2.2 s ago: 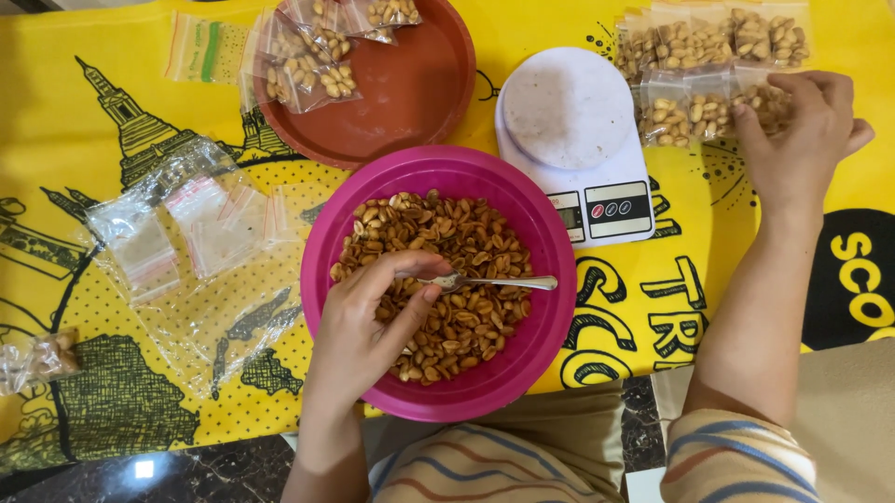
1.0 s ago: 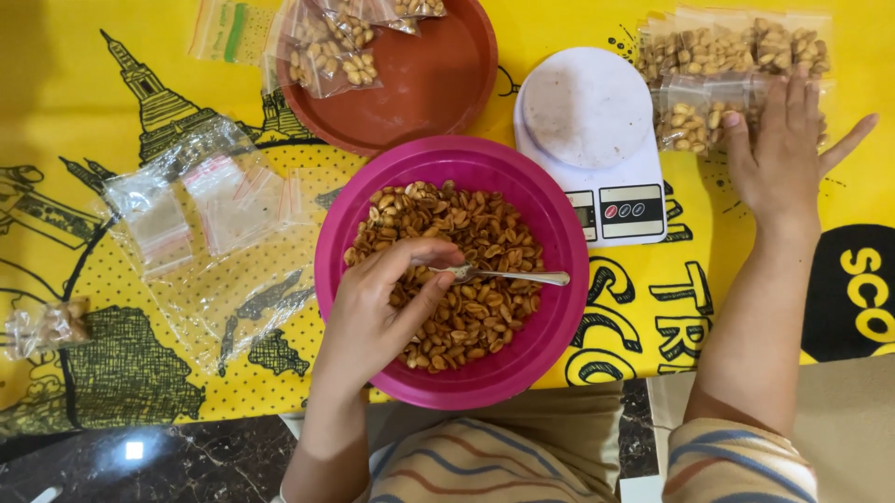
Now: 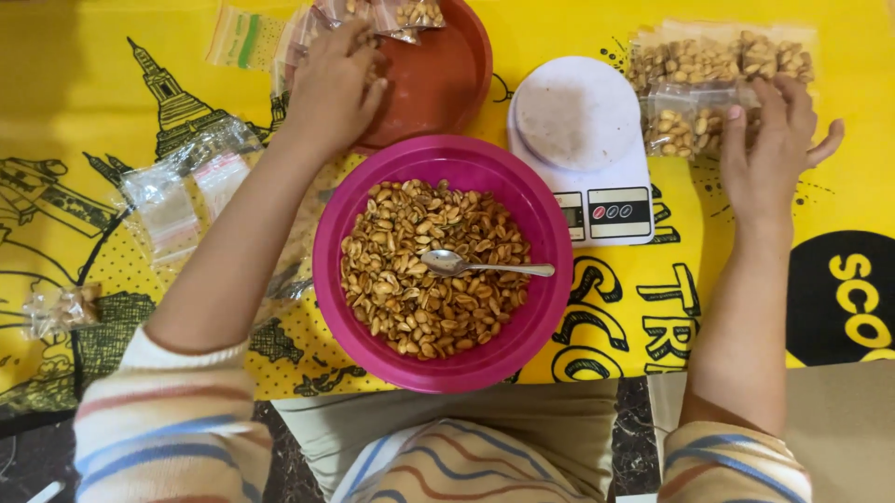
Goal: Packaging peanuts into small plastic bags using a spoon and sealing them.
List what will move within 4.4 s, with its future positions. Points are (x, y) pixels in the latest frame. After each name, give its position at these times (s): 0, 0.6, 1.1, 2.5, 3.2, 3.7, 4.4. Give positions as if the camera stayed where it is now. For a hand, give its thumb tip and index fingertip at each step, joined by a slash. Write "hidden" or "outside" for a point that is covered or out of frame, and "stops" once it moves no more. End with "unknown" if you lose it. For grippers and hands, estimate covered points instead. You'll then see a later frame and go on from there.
small zip bag of peanuts: (413, 14) (424, 23) (593, 126) (595, 115) stops
left hand: (384, 84)/(383, 71) (409, 27)/(424, 19) (591, 115)/(606, 110) (529, 96)/(495, 129) stops
right hand: (736, 108)/(745, 88) (724, 102)/(732, 77) (599, 149)/(603, 133) (714, 94)/(719, 74) (692, 98)/(729, 62) (585, 142)/(611, 98) (602, 141)/(617, 100)

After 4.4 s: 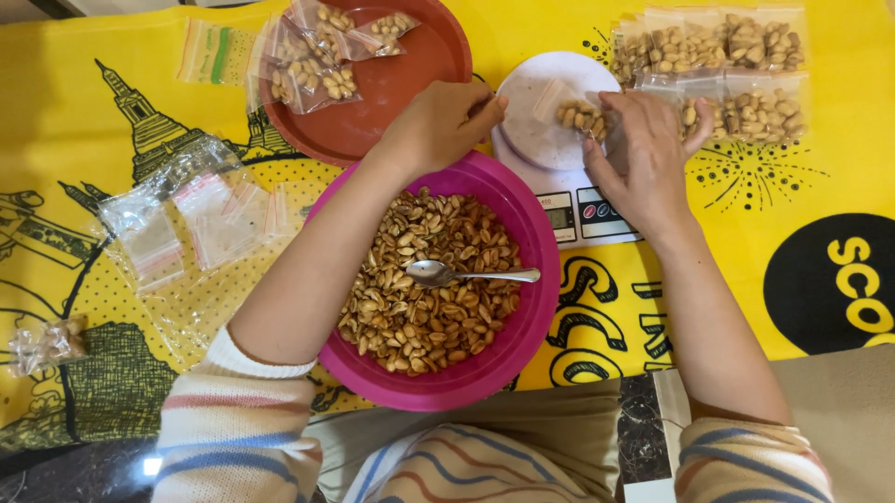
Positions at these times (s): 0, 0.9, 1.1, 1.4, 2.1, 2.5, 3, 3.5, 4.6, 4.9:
small metal spoon: (473, 275) (473, 275) (473, 275) (473, 275) (460, 265) (511, 217) (562, 149) (538, 139) (526, 190) (514, 210)
small zip bag of peanuts: (575, 113) (554, 87) (521, 58) (414, 30) (436, 117) (444, 133) (436, 136) (435, 136) (426, 130) (421, 125)
left hand: (507, 100)/(472, 132) (541, 148)/(537, 63) (534, 97)/(523, 9) (469, 75)/outside (472, 151)/(474, 95) (463, 168)/(477, 119) (458, 164)/(473, 124) (457, 166)/(474, 129) (463, 160)/(475, 120) (475, 161)/(471, 121)
right hand: (587, 138)/(600, 95) (588, 106)/(597, 85) (545, 103)/(561, 69) (478, 155)/(485, 143) (482, 275)/(481, 269) (520, 192)/(512, 194) (606, 141)/(599, 145) (580, 121)/(574, 137) (553, 163)/(550, 167) (573, 160)/(547, 187)

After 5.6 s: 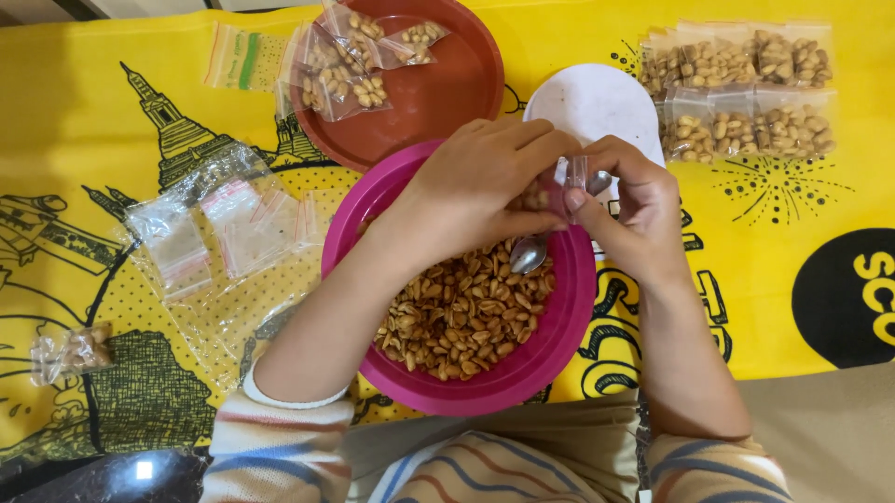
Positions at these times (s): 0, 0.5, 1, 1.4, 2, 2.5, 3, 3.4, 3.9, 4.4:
small zip bag of peanuts: (552, 189) (618, 165) (615, 134) (624, 134) (624, 134) (624, 134) (623, 135) (630, 130) (606, 138) (518, 151)
left hand: (564, 223)/(573, 161) (564, 241)/(567, 151) (559, 239)/(563, 164) (556, 241)/(562, 169) (555, 239)/(564, 171) (555, 233)/(562, 171) (554, 233)/(563, 169) (558, 229)/(559, 174) (578, 173)/(562, 106) (549, 138)/(548, 116)
right hand: (571, 187)/(575, 184) (668, 145)/(670, 151) (641, 108)/(640, 98) (684, 98)/(684, 85) (680, 105)/(678, 88) (670, 119)/(656, 118) (649, 124)/(654, 118) (667, 105)/(661, 109) (630, 86)/(630, 97) (554, 97)/(557, 103)

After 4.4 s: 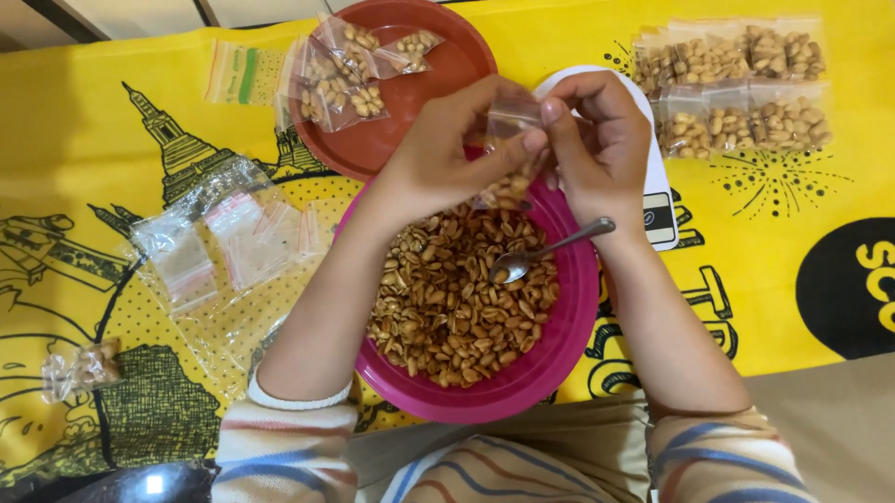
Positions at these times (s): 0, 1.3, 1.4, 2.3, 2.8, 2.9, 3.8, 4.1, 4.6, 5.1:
small zip bag of peanuts: (510, 154) (539, 153) (541, 153) (541, 152) (546, 152) (545, 152) (549, 155) (546, 156) (546, 156) (553, 154)
left hand: (544, 139)/(542, 117) (541, 127)/(540, 129) (541, 127)/(540, 129) (541, 126)/(543, 127) (541, 120)/(540, 119) (540, 121)/(538, 121) (540, 128)/(539, 129) (539, 129)/(538, 131) (537, 130)/(536, 131) (541, 121)/(540, 116)
right hand: (548, 99)/(551, 105) (552, 127)/(553, 131) (551, 126)/(552, 132) (548, 127)/(548, 132) (557, 121)/(558, 131) (555, 123)/(561, 128) (548, 126)/(549, 132) (547, 127)/(549, 133) (546, 129)/(545, 135) (537, 134)/(542, 123)

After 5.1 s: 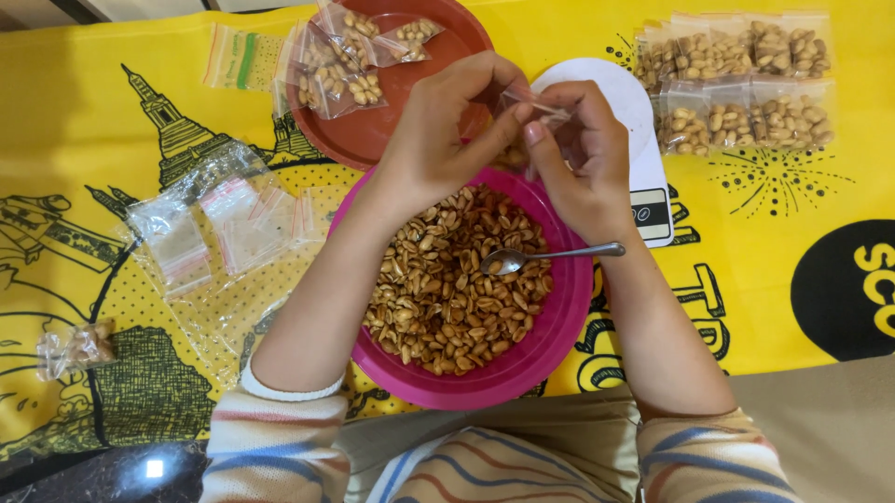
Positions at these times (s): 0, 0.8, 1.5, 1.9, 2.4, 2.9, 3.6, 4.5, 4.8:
left hand: (531, 109)/(530, 104) (540, 124)/(546, 133) (533, 120)/(512, 156) (537, 121)/(523, 150) (535, 100)/(543, 95) (526, 93)/(519, 103) (529, 95)/(527, 87) (518, 89)/(518, 84) (510, 85)/(511, 86)
right hand: (529, 123)/(534, 112) (549, 112)/(526, 95) (544, 114)/(524, 88) (544, 114)/(523, 85) (534, 127)/(523, 126) (526, 127)/(524, 129) (530, 124)/(520, 115) (529, 123)/(529, 132) (530, 124)/(529, 123)

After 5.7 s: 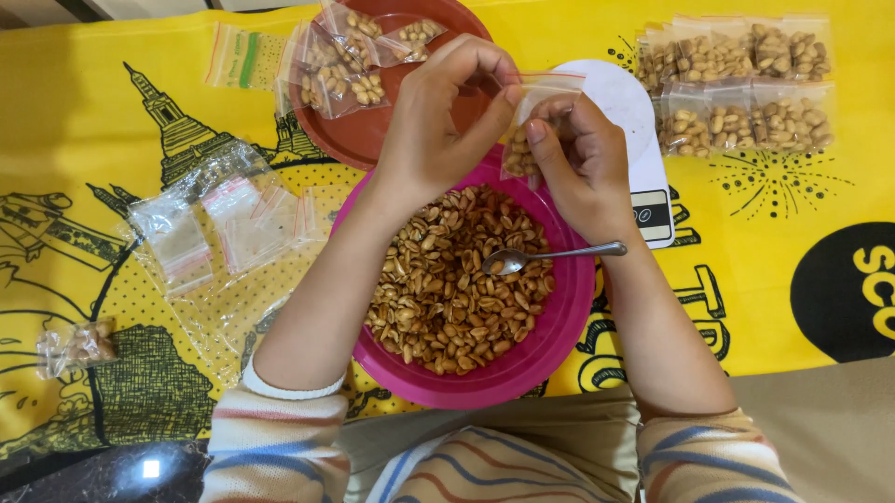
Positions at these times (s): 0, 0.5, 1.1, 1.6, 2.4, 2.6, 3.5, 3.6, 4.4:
small zip bag of peanuts: (536, 126) (536, 127) (527, 93) (530, 93) (527, 95) (531, 87) (533, 67) (533, 67) (535, 88)
left hand: (517, 83)/(517, 93) (517, 86)/(513, 93) (497, 64)/(494, 62) (507, 77)/(504, 60) (530, 106)/(523, 60) (530, 104)/(530, 53) (528, 107)/(526, 36) (530, 109)/(526, 35) (526, 102)/(536, 49)
right hand: (534, 122)/(534, 128) (535, 122)/(532, 123) (526, 130)/(535, 104) (530, 125)/(535, 137) (538, 122)/(529, 130) (544, 117)/(532, 127) (547, 118)/(537, 135) (546, 118)/(532, 135) (547, 117)/(542, 133)

